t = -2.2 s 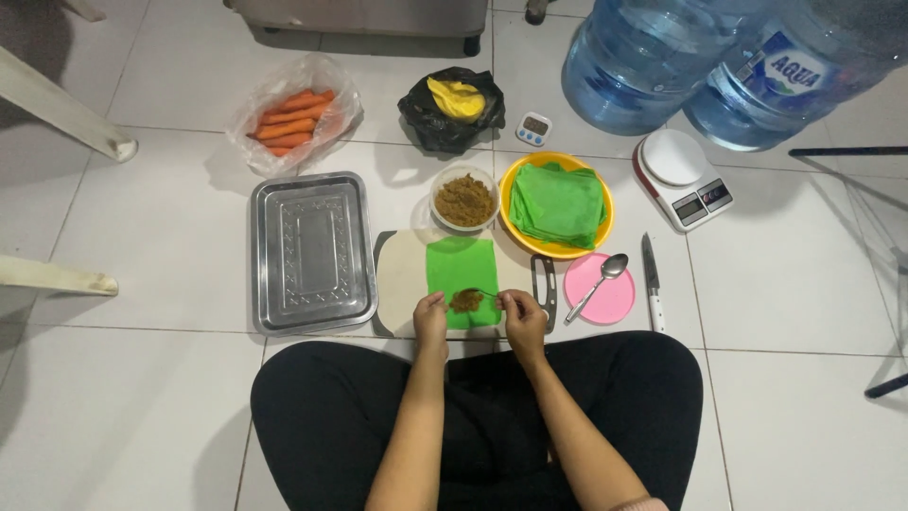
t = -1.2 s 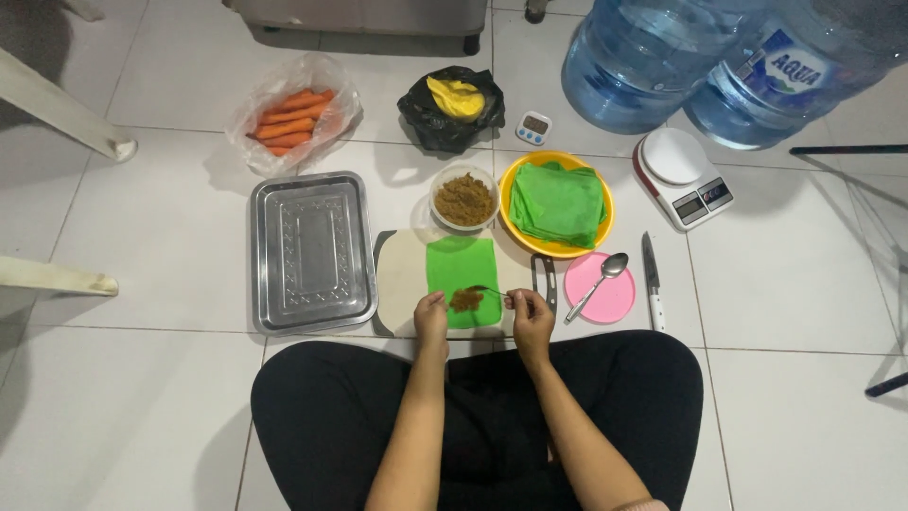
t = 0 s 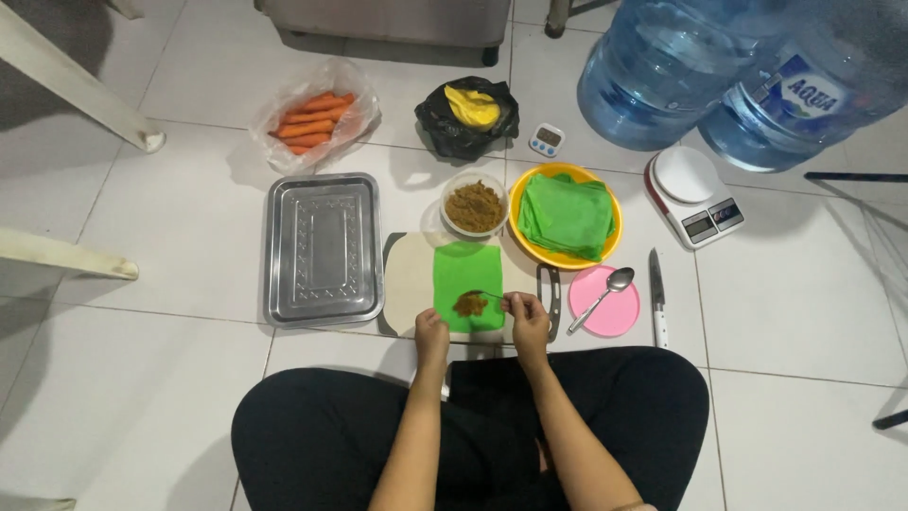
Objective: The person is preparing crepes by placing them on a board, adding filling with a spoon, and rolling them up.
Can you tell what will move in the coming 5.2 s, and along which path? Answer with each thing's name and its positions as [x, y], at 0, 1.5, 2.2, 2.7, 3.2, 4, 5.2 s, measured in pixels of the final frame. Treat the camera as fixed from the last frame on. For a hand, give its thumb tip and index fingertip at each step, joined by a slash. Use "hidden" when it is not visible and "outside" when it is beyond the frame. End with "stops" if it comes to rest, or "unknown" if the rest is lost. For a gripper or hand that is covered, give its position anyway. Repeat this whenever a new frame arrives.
small metal spoon: [492, 295] [505, 307] [493, 300] [493, 299] [506, 293] [488, 229] [487, 236]
left hand: [446, 328]/[433, 310] [432, 330]/[427, 317] [436, 327]/[432, 322] [435, 326]/[436, 321] [436, 325]/[429, 317] [470, 268]/[447, 238] [471, 268]/[448, 233]
right hand: [516, 293]/[510, 294] [529, 302]/[523, 307] [517, 302]/[511, 302] [518, 301]/[512, 302] [540, 294]/[532, 296] [507, 232]/[500, 228] [516, 237]/[508, 238]

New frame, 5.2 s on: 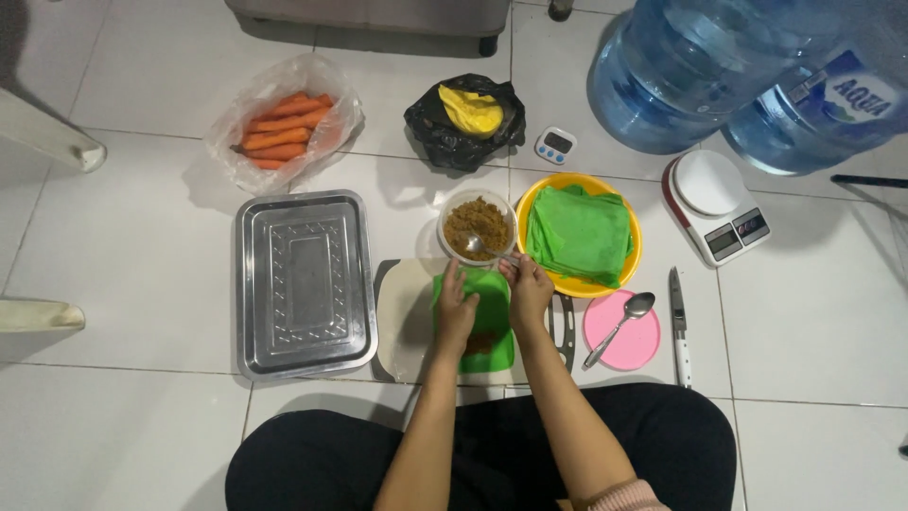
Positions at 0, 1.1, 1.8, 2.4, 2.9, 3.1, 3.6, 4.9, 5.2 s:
small metal spoon: [492, 253] [511, 320] [497, 327] [497, 331] [501, 334] [497, 337] [496, 328] stops
left hand: [479, 298]/[450, 257] [438, 346]/[421, 321] [450, 353]/[434, 329] [449, 353]/[435, 329] [447, 354]/[436, 330] [446, 353]/[436, 329] [440, 352]/[431, 328] [433, 353]/[425, 341] [434, 353]/[428, 343]
right hand: [525, 255]/[515, 254] [552, 329]/[536, 327] [527, 334]/[517, 335] [526, 334]/[516, 336] [532, 337]/[522, 341] [521, 340]/[512, 343] [522, 334]/[513, 335] [515, 336]/[507, 339] [516, 335]/[506, 334]

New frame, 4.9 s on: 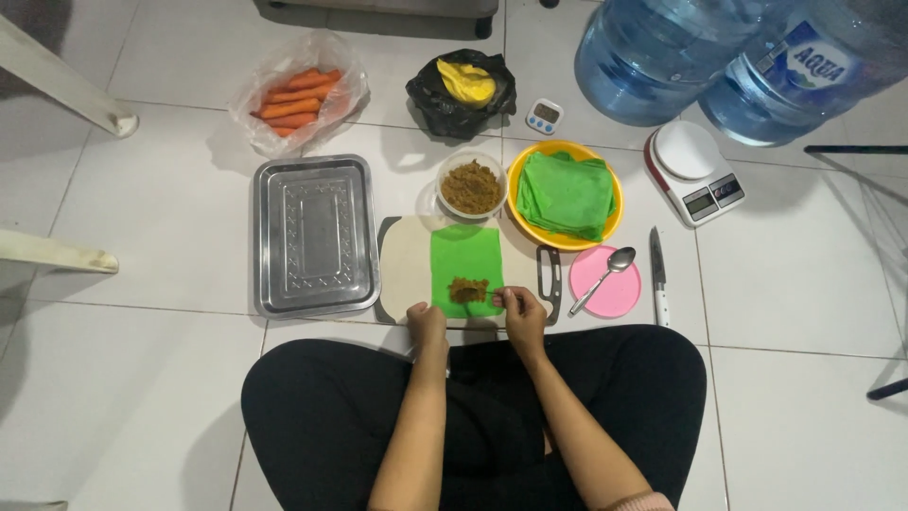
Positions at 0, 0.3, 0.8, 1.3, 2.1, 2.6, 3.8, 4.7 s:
small metal spoon: [487, 291] [485, 284] [487, 283] [509, 283] [507, 284] [512, 256] [483, 206] [483, 206]
left hand: [433, 313]/[426, 304] [434, 312]/[428, 305] [446, 321]/[436, 313] [444, 321]/[433, 315] [438, 307]/[436, 307] [438, 305]/[439, 303] [438, 307]/[440, 301] [457, 310]/[459, 306]
right hand: [508, 288]/[500, 290] [508, 285]/[499, 283] [509, 284]/[502, 282] [533, 284]/[523, 285] [531, 283]/[521, 285] [544, 260]/[535, 261] [470, 322]/[469, 312] [498, 303]/[499, 298]

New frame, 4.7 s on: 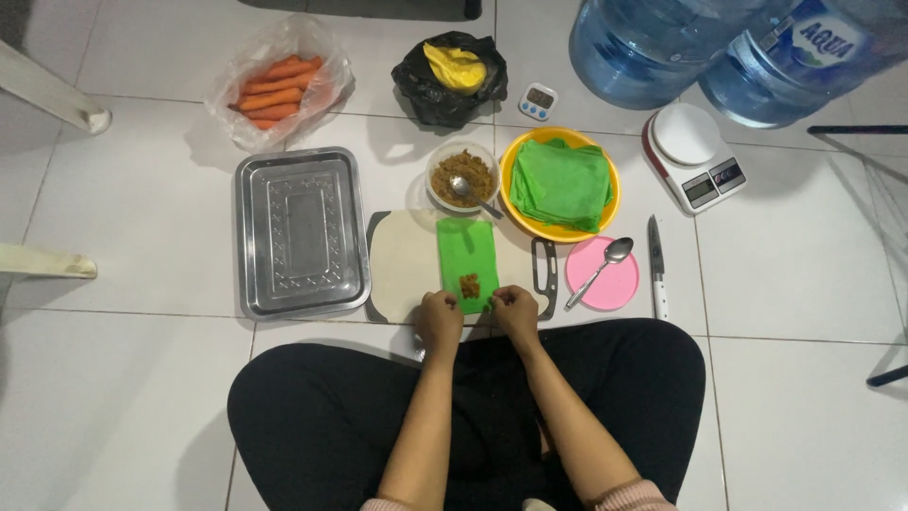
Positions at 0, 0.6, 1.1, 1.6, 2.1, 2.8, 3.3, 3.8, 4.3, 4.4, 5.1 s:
small metal spoon: [477, 199] [477, 199] [477, 199] [477, 199] [481, 204] [502, 265] [497, 279] [501, 293] [487, 292] [483, 292] [483, 285]
left hand: [452, 308]/[454, 303] [446, 309]/[440, 302] [447, 311]/[444, 302] [448, 310]/[441, 296] [437, 309]/[431, 303] stops
right hand: [493, 299]/[495, 294] [493, 302]/[496, 299] [491, 298]/[494, 288] [494, 296]/[497, 290] [491, 215]/[506, 210] [541, 269]/[534, 267] [528, 277]/[523, 276] [533, 285]/[530, 285] [518, 285]/[514, 285] [508, 285]/[504, 284] [511, 282]/[507, 280]

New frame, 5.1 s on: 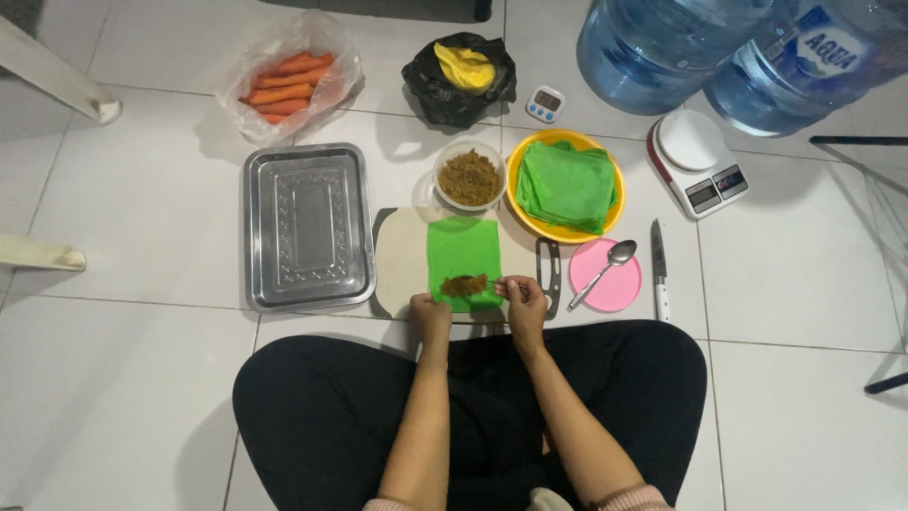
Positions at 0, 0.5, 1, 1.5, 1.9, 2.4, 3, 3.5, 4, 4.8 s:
small metal spoon: [484, 282] [489, 282] [484, 279] [487, 286] [489, 284] [503, 275] [487, 277] [483, 283] [489, 281] [508, 233]
right hand: [512, 280]/[508, 278] [517, 280]/[513, 279] [512, 280]/[507, 277] [518, 280]/[514, 279] [520, 281]/[516, 280] [532, 278]/[530, 276] [515, 277]/[511, 275] [507, 281]/[503, 280] [519, 278]/[514, 278] [545, 251]/[536, 243]

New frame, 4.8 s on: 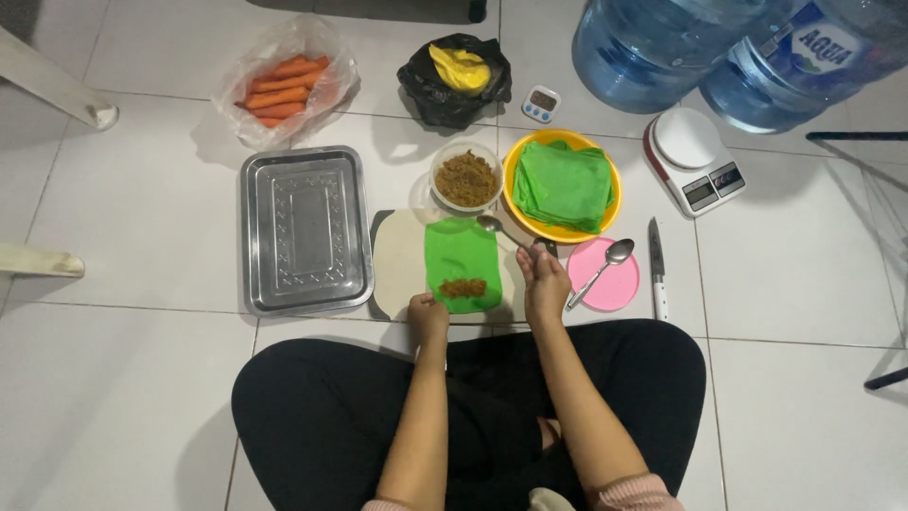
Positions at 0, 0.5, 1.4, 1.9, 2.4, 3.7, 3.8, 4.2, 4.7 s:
small metal spoon: [506, 236] [488, 198] stops
left hand: [438, 302]/[433, 297] [439, 303]/[436, 298] [448, 307]/[452, 303] [449, 304]/[452, 308] [449, 302]/[451, 306] [430, 300]/[431, 300] [423, 301]/[421, 296] [431, 299]/[430, 289] [430, 286]/[426, 283]
right hand: [543, 254]/[534, 246] [521, 212]/[520, 212] [495, 280]/[496, 276] [496, 264]/[496, 262] [498, 275]/[498, 273] [503, 296]/[501, 288] [502, 295]/[495, 287] [495, 298]/[494, 286] [498, 287]/[498, 282]

